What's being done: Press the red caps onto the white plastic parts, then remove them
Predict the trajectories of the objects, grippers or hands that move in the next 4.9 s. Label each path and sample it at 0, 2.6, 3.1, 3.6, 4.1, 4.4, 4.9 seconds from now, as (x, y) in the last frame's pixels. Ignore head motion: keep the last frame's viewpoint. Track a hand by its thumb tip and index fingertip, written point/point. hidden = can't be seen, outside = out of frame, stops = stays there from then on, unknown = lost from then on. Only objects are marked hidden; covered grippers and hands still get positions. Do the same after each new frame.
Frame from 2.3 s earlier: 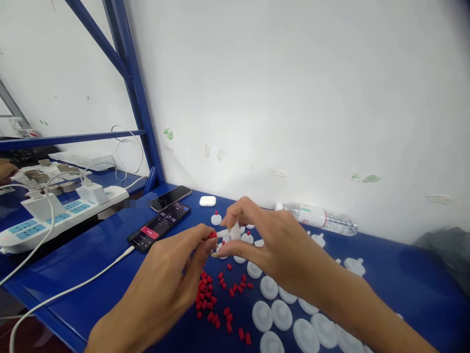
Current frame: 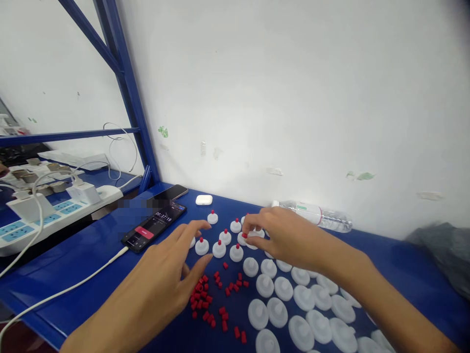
white plastic part with red cap: (252, 238) (259, 254) stops
white plastic part: hidden (291, 315) (283, 328) (264, 306) (248, 287) (194, 250) (195, 263)
red cap: hidden (260, 291) (275, 314) (228, 279) (196, 255) (184, 246) (192, 254)
left hand: (208, 254)/(208, 232) (265, 291)/(262, 302) (274, 311)/(275, 318) (260, 315)/(260, 340) (235, 284)/(226, 309) (183, 249)/(185, 252) (188, 250)/(196, 252)
right hand: (247, 238)/(245, 240) (283, 319)/(281, 317) (259, 333)/(291, 330) unknown

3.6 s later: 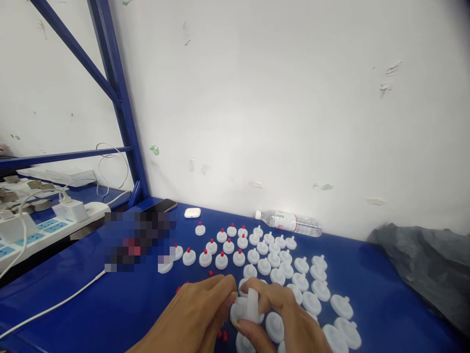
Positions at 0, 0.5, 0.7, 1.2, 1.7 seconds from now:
white plastic part: (238, 298) (225, 283) (182, 258) (182, 272) hidden
red cap: (210, 279) (183, 261) (173, 255) (180, 263) hidden
left hand: (233, 303)/(234, 327) (214, 281)/(207, 305) (172, 257)/(173, 261) (176, 259)/(183, 262) (188, 280)/(209, 278)

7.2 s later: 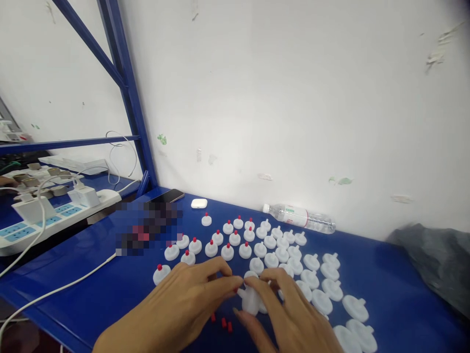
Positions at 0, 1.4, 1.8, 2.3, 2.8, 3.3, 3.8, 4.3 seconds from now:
red cap: (237, 289) (196, 226) stops
white plastic part: hidden (263, 301) (263, 301) (263, 306) (264, 303) (261, 315) (262, 312) hidden
left hand: (212, 295)/(245, 298) (183, 228)/(197, 232) (191, 257)/(193, 265) (187, 264)/(189, 275) (217, 281)/(227, 287) (234, 306)/(263, 304) (245, 308)/(258, 314) (246, 305)/(261, 314)

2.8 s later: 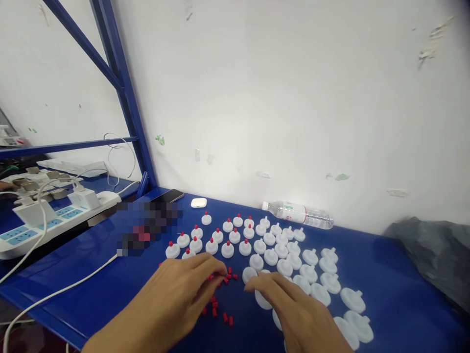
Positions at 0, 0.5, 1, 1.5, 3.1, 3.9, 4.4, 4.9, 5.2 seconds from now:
white plastic part: (263, 297) (259, 308) (260, 305) hidden hidden hidden (243, 258) (237, 258) (237, 258)
red cap: (222, 275) hidden hidden hidden hidden hidden hidden (238, 251) (238, 251)
left hand: (217, 277)/(227, 282) (234, 300)/(262, 298) (245, 302)/(257, 308) (246, 299)/(260, 308) unknown
right hand: (290, 307)/(244, 285) (256, 293)/(248, 252) (259, 289)/(242, 256) (267, 292)/(235, 257) unknown

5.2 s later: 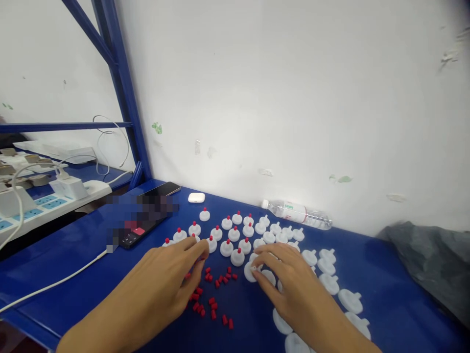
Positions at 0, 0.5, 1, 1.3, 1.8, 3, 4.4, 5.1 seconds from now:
white plastic part: (251, 272) (257, 275) (258, 275) (252, 271) hidden (246, 209) (249, 213) (249, 213)
red cap: hidden (241, 273) (245, 273) (248, 290) hidden (247, 203) (250, 207) (250, 207)
white plastic part: hidden hidden hidden hidden hidden hidden (243, 248) (234, 243)
left hand: (198, 259)/(205, 269) (238, 272)/(246, 272) (240, 274)/(249, 280) (242, 291)/(241, 251) (236, 326)/(239, 279) (181, 258)/(187, 230) (218, 240)/(216, 239) (218, 240)/(220, 241)
right hand: (259, 268)/(253, 270) (254, 274)/(246, 272) (258, 274)/(247, 271) (262, 282)/(245, 281) (257, 311)/(238, 311) (243, 204)/(245, 199) (238, 248)/(233, 250) (222, 254)/(230, 237)

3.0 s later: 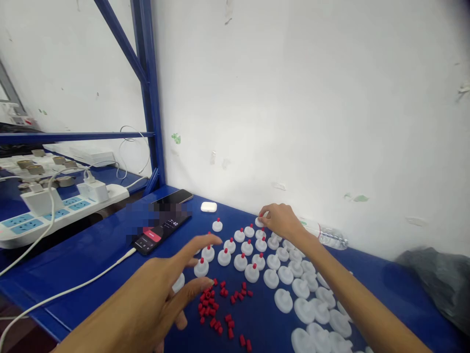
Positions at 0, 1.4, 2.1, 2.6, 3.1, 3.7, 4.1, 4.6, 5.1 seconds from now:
white plastic part: (260, 222) (269, 227) stops
white plastic part: hidden (266, 264) (259, 258) (258, 280) (274, 244) (272, 254) (268, 256) stops
red cap: hidden (235, 250) (240, 254) (253, 246) (263, 239) (272, 247) stops
white plastic part: hidden hidden hidden hidden hidden hidden (284, 251) (284, 248) (283, 240)
left hand: (207, 270)/(209, 241) (244, 254)/(239, 252) (244, 254)/(243, 255) (227, 273)/(236, 280) (217, 265)/(222, 277) (209, 273)/(208, 285) (203, 272)/(205, 287) (205, 278)/(203, 292) (204, 282)/(206, 298)
right hand: (257, 217)/(259, 212) (262, 264)/(257, 265) (249, 269)/(256, 252) (244, 288)/(248, 273) (273, 243)/(261, 241) (275, 249)/(272, 251) (283, 243)/(285, 247) (284, 252)/(286, 246) (283, 243)/(279, 235)

